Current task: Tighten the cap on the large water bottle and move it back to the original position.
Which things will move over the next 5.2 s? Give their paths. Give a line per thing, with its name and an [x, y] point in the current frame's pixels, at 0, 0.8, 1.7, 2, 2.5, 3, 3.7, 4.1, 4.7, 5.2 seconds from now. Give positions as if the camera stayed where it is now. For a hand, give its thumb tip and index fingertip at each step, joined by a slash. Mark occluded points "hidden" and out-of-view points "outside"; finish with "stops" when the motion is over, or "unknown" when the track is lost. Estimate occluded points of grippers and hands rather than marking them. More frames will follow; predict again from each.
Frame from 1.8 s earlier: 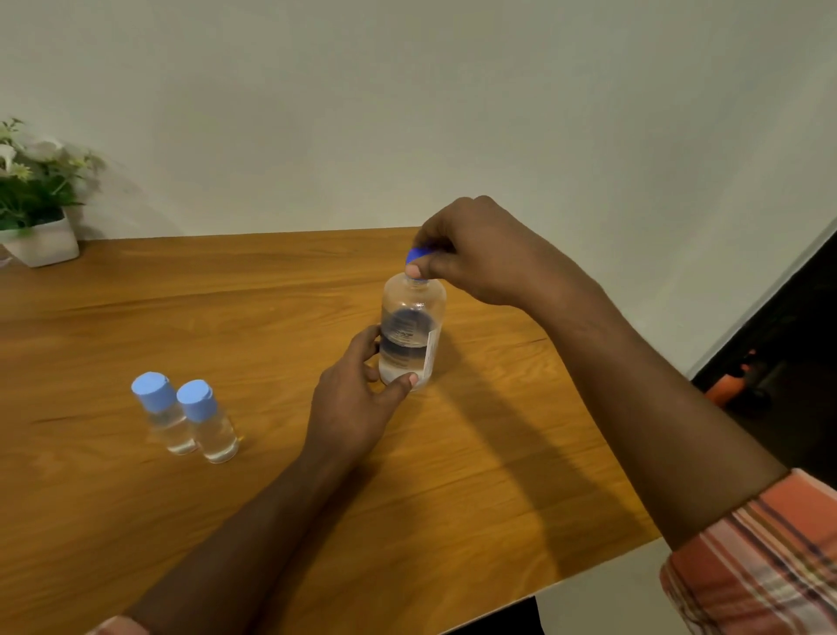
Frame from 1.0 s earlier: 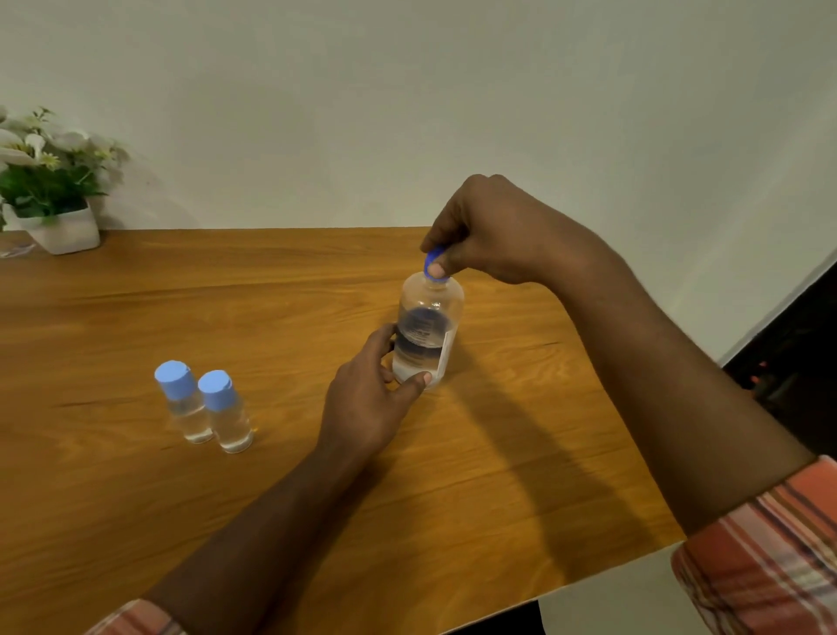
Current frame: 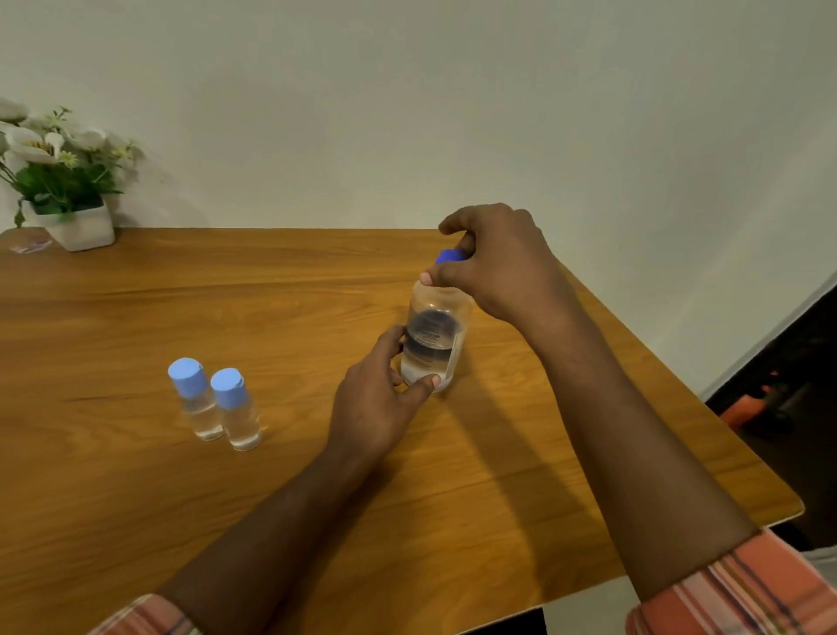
small bottle with light blue cap: [237, 408] [237, 408] [238, 404] [237, 405] [349, 416] [510, 373] [505, 245] [485, 223] stops
left hand: [442, 375]/[414, 317] [429, 383]/[394, 321] [228, 494]/[232, 431] [234, 487]/[227, 424] [309, 474]/[303, 417] [380, 393]/[373, 358] [447, 253]/[440, 236] [466, 239]/[458, 219] [444, 249]/[434, 230] [400, 324]/[396, 302]
right hand: [417, 272]/[441, 220] [420, 379]/[490, 314] [233, 449]/[232, 409] [230, 433]/[234, 404] [332, 443]/[347, 411] [491, 388]/[503, 375] [496, 251]/[508, 244] [477, 230]/[486, 226] [487, 252]/[505, 238] [489, 345]/[503, 324]

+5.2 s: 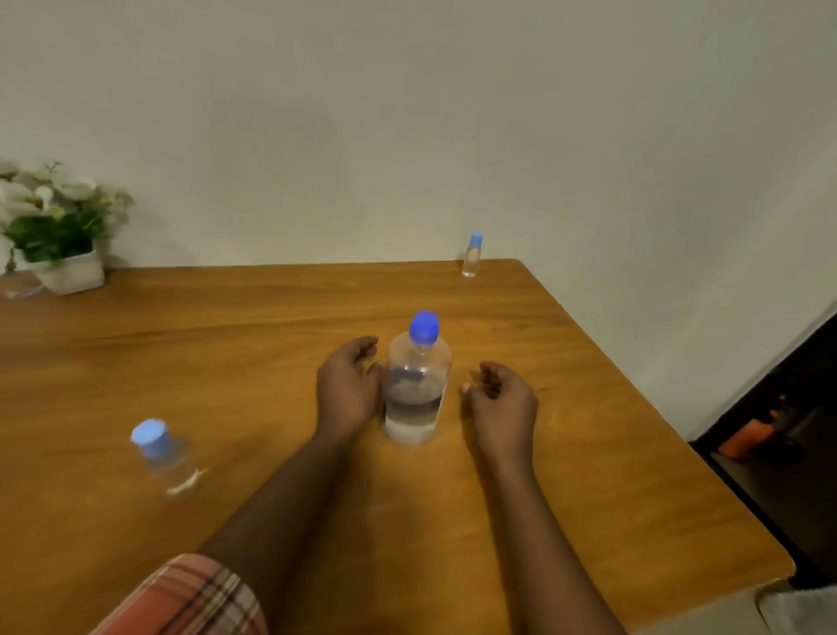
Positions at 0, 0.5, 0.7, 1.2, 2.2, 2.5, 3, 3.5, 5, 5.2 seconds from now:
small bottle with light blue cap: [165, 456] [165, 456] [165, 456] [167, 453] [473, 377] [462, 305] [450, 256] stops
left hand: [380, 365]/[377, 341] [282, 483]/[281, 442] [203, 518]/[202, 477] [155, 516]/[152, 479] [337, 386]/[340, 362] [379, 325]/[381, 309] [406, 273]/[404, 262] [405, 272]/[406, 260] [344, 434]/[340, 397] [339, 439]/[333, 399]
right hand: [470, 385]/[485, 362] [370, 489]/[377, 475] [243, 506]/[267, 460] [175, 480]/[184, 455] [456, 392]/[465, 384] [451, 317]/[457, 315] [444, 265]/[452, 262] [441, 266]/[451, 264] [392, 434]/[433, 365] [381, 429]/[423, 361]

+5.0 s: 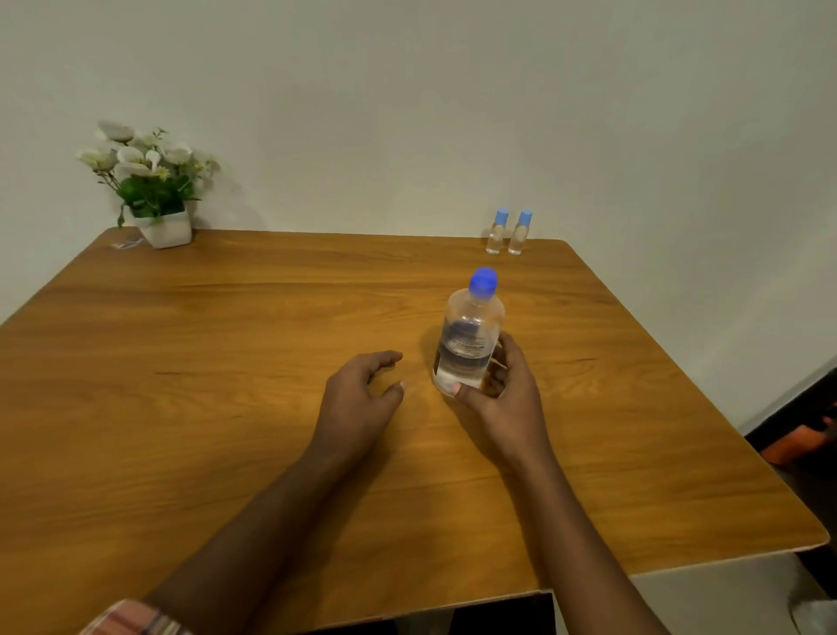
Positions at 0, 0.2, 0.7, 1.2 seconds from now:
large clear water bottle: [468, 340] [468, 340] [365, 300] [264, 230]
dark blue bottle cap: [484, 283] [483, 282] [363, 240] [252, 173]
left hand: [402, 382]/[399, 350] [398, 384]/[394, 350] [295, 327]/[286, 296] [218, 253]/[206, 230]
right hand: [446, 383]/[486, 326] [436, 378]/[477, 322] [334, 332]/[369, 280] [234, 253]/[269, 218]

